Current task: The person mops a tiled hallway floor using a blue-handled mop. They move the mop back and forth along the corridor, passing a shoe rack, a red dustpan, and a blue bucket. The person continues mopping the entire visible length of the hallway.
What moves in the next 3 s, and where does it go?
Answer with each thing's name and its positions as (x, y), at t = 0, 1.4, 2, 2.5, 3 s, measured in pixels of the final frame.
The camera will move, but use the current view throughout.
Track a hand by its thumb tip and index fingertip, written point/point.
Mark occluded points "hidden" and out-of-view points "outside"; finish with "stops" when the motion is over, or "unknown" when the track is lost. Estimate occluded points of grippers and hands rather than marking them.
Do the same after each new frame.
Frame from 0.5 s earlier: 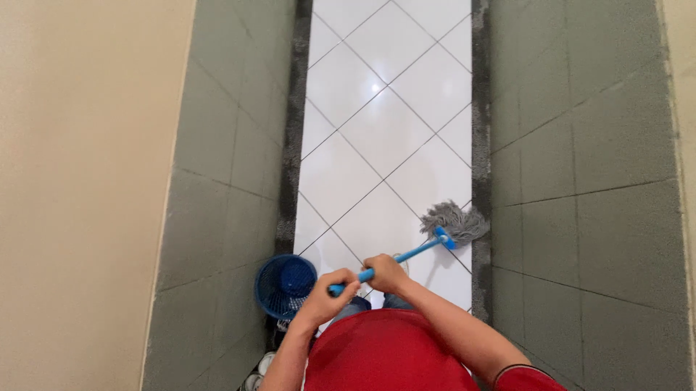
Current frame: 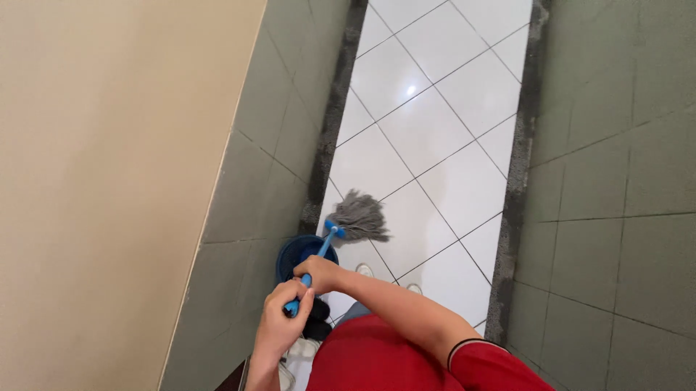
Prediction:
blue-handled string mop: (328, 239) (488, 351) (327, 332) (402, 366) outside
left hand: (311, 291)/(303, 307) (429, 384)/(422, 388) outside outside outside
right hand: (300, 283)/(311, 282) (418, 350)/(425, 349) (306, 361)/(314, 361) (358, 384)/(365, 383) outside

